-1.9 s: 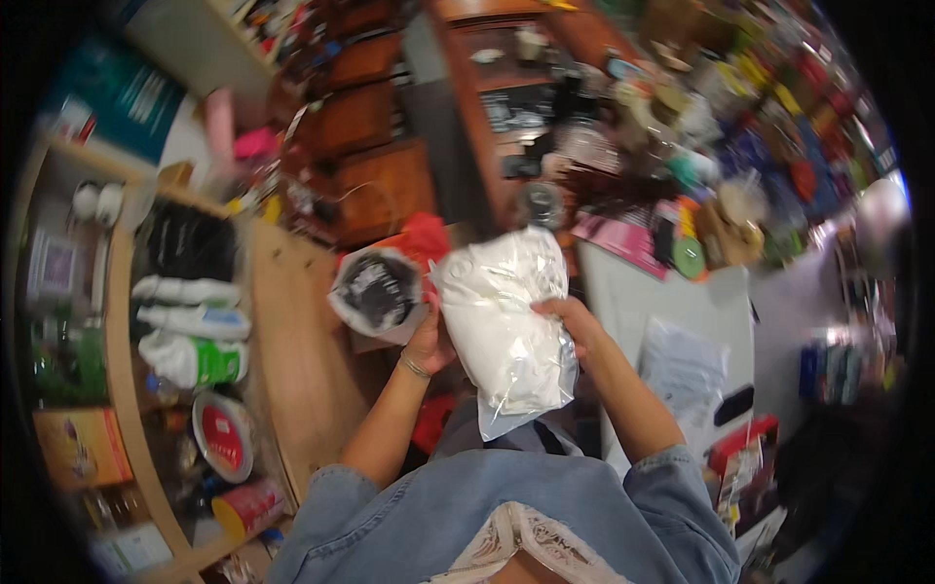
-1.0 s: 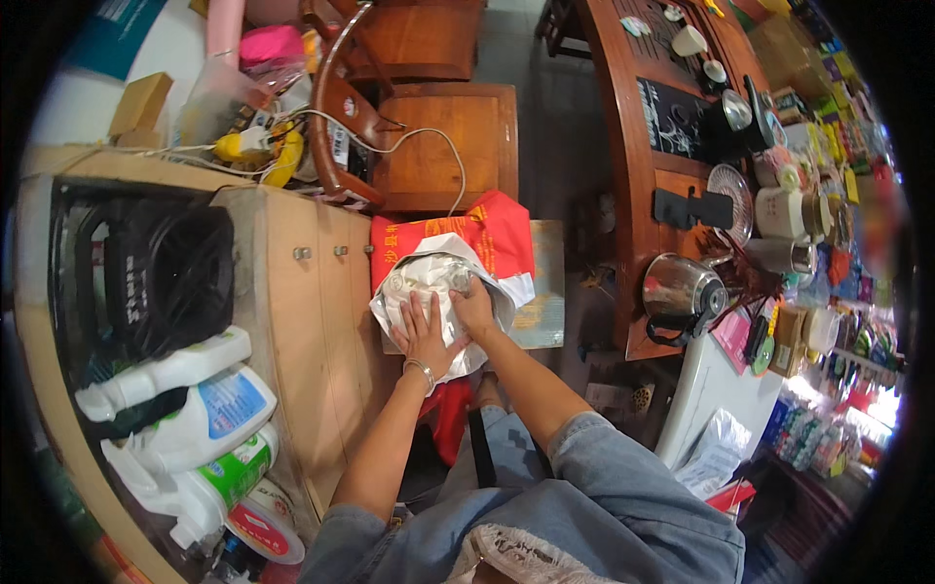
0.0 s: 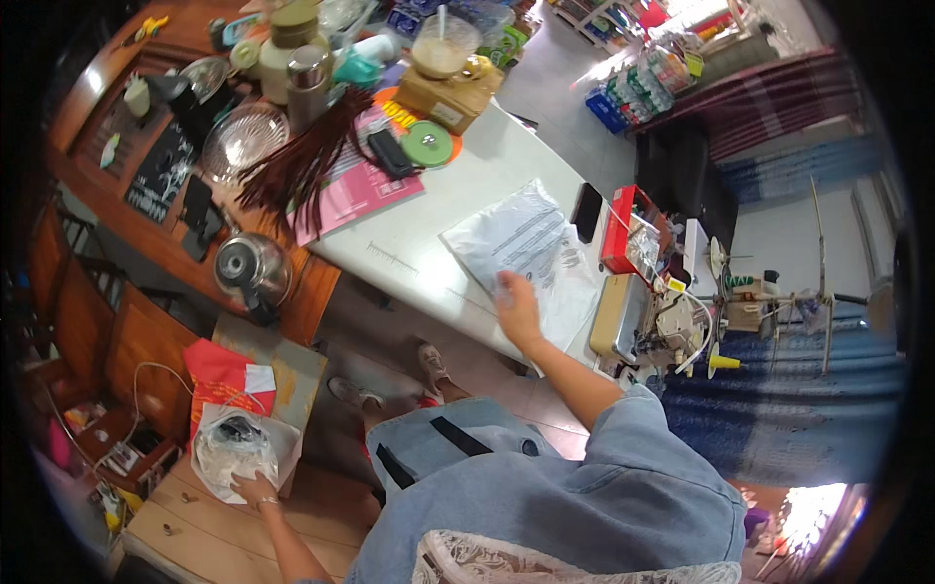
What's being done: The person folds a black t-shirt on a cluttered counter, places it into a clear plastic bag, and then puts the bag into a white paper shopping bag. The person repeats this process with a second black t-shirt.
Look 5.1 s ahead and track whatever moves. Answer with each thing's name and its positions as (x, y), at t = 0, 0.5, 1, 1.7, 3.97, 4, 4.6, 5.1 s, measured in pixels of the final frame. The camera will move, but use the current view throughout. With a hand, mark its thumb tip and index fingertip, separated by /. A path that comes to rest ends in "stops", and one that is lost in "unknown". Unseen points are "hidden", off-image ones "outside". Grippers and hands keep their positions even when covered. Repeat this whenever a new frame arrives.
white garment in clear plastic bag: (234, 457) (252, 463) (252, 463) (252, 463) hidden hidden hidden hidden
dark garment in frosted plastic bag: (523, 260) (519, 267) (514, 223) (468, 255) (238, 453) (240, 453) (250, 447) (264, 443)
white paper shopping bag: (245, 453) (238, 452) (238, 452) (238, 452) (238, 452) (238, 452) (238, 452) (260, 439)
left hand: (257, 465)/(227, 464) (484, 354)/(506, 312) (464, 275)/(457, 290) (396, 238)/(400, 245) (295, 456)/(255, 466) (297, 456)/(255, 465) (294, 438)/(261, 446) (268, 495)/(274, 483)
right hand: (497, 301)/(499, 284) (570, 299)/(577, 292) (574, 192)/(556, 179) (516, 255)/(494, 240) (267, 469)/(238, 473) (267, 467)/(240, 471) (263, 451)/(244, 452) (274, 401)/(284, 408)

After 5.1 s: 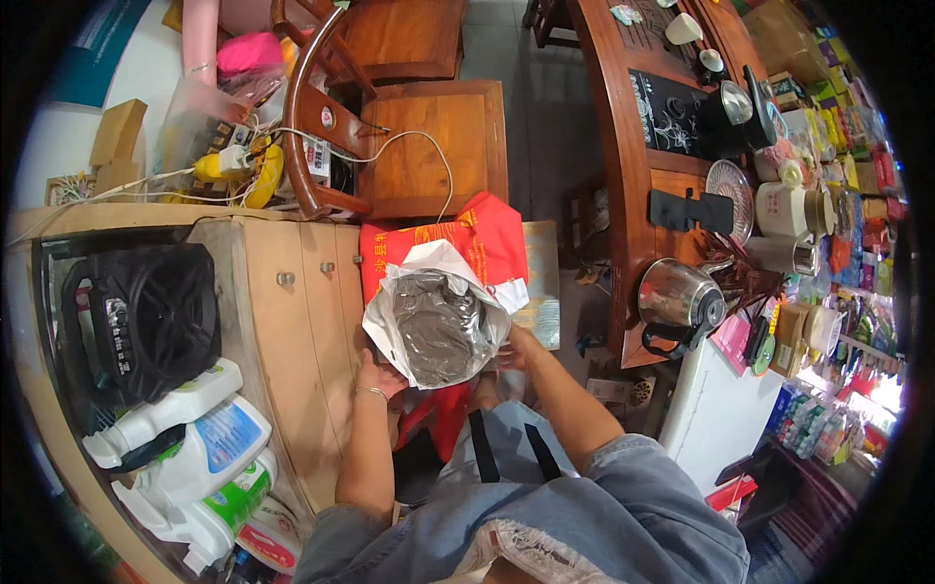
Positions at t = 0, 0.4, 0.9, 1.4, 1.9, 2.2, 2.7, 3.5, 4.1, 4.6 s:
dark garment in frosted plastic bag: (438, 324) (432, 324) (516, 375) (618, 520) outside outside outside outside outside (724, 576)
white paper shopping bag: (438, 317) (433, 315) (500, 379) (603, 507) (628, 580) outside outside outside outside (723, 575)
left hand: (374, 347)/(389, 346) (342, 326)/(349, 333) (461, 383)/(479, 379) (572, 551)/(577, 531) (658, 553)/(664, 537) outside outside outside (586, 540)/(583, 533) (670, 520)/(665, 516)
right hand: (496, 321)/(491, 332) (508, 313)/(502, 306) (449, 417)/(451, 388) (570, 529)/(567, 516) outside outside outside outside outside (727, 573)/(727, 573)

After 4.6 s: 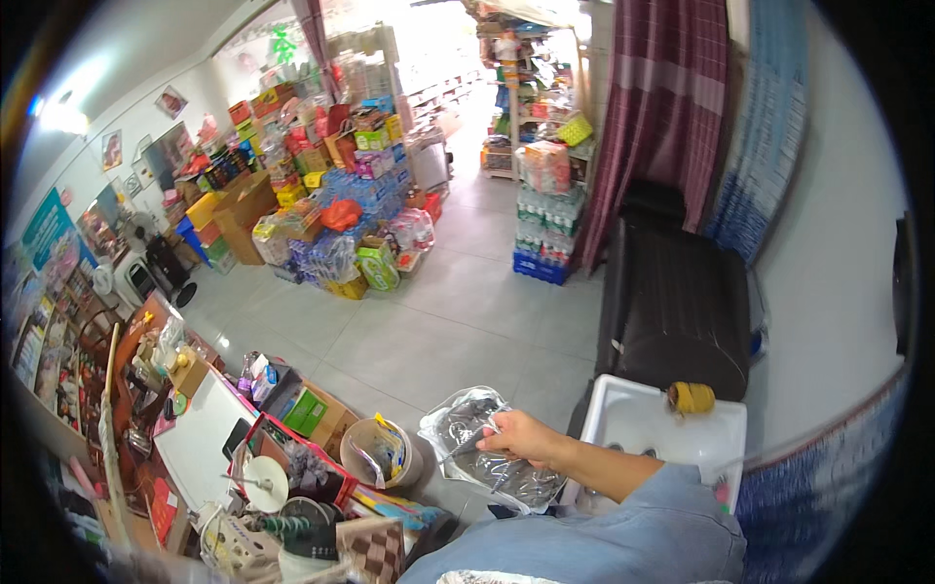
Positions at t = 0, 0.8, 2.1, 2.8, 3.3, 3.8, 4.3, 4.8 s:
dark garment in frosted plastic bag: (494, 450) (440, 185) (369, 69) (367, 78) (360, 73) (355, 76) (351, 89) (355, 72)
white paper shopping bag: (491, 453) (438, 189) (370, 82) (371, 92) (363, 85) (359, 89) (358, 97) (359, 86)
left hand: (421, 515)/(424, 518) (400, 403)/(404, 408) (357, 259)/(360, 261) (388, 234)/(389, 239) (401, 253)/(403, 258) (387, 246)/(390, 250) (389, 251)/(391, 255) (395, 255)/(398, 258)
right hand: (478, 444)/(488, 440) (428, 176)/(431, 177) (359, 53)/(364, 51) (357, 70)/(359, 71) (352, 59)/(352, 60) (346, 64)/(346, 64) (347, 80)/(349, 80) (348, 56)/(349, 56)

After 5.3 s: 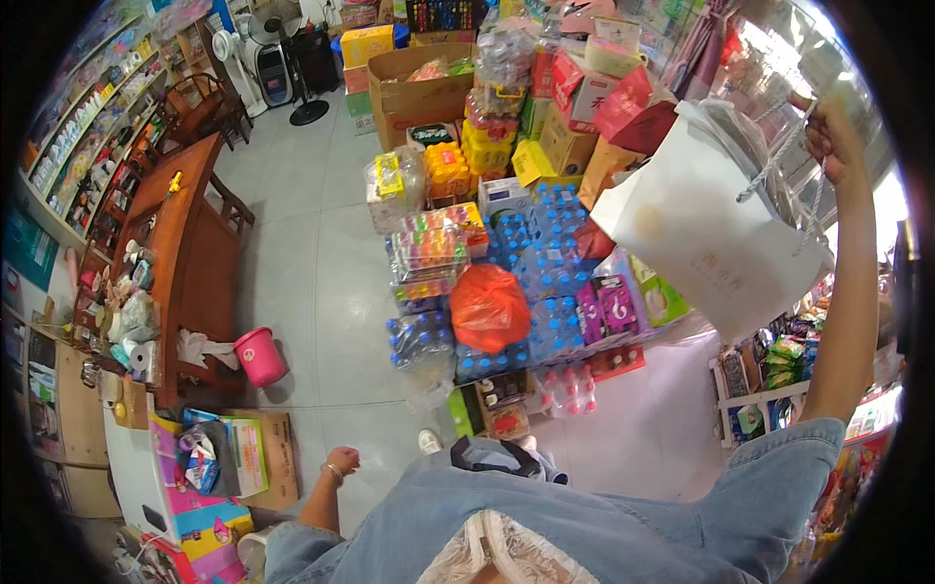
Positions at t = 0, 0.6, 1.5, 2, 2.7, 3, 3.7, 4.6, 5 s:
dark garment in frosted plastic bag: (760, 164) (422, 250) (409, 141) (530, 123) (528, 110) (529, 114) (559, 136) (546, 120) (560, 123)
white paper shopping bag: (716, 222) (398, 252) (394, 146) (529, 124) (527, 113) (517, 119) (549, 142) (542, 122) (556, 126)
left hand: (351, 455)/(354, 458) (301, 449)/(302, 451) (256, 324)/(258, 321) (239, 257)/(269, 259) (308, 222)/(312, 223) (315, 220)/(317, 225) (308, 223)/(308, 229) (526, 199)/(526, 192) (548, 190)/(553, 179)
right hand: (799, 101)/(781, 93) (538, 258)/(536, 249) (495, 195)/(501, 195) (570, 178)/(576, 177) (563, 156)/(562, 162) (570, 164)/(567, 164) (601, 175)/(598, 176) (578, 165)/(576, 165) (563, 191)/(585, 186)

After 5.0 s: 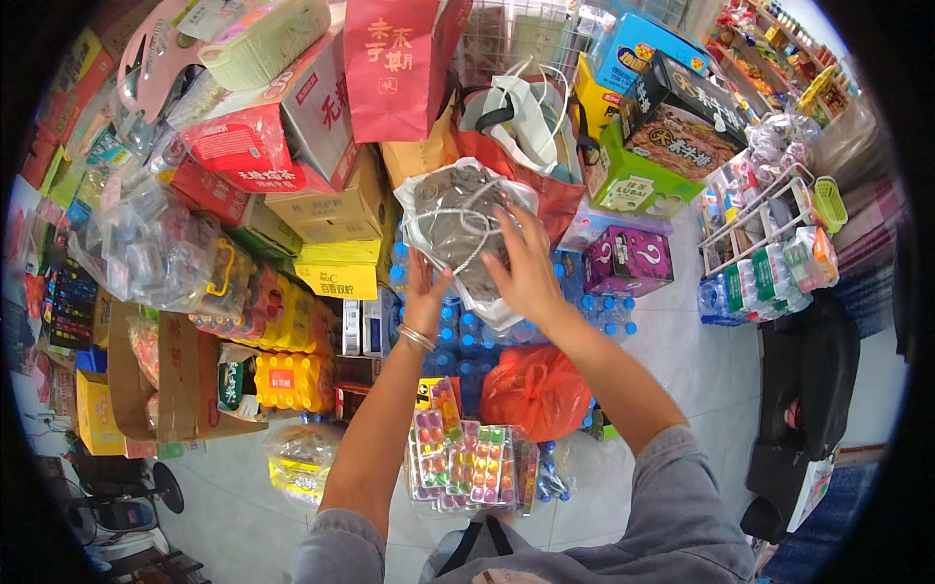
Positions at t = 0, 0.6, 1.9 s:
dark garment in frosted plastic bag: (465, 226) (461, 216) (419, 273)
white paper shopping bag: (467, 241) (464, 231) (430, 302)
left hand: (448, 268)/(412, 244) (431, 305)/(419, 283) outside
right hand: (492, 256)/(504, 214) (454, 292)/(522, 286) (395, 535)/(390, 522)

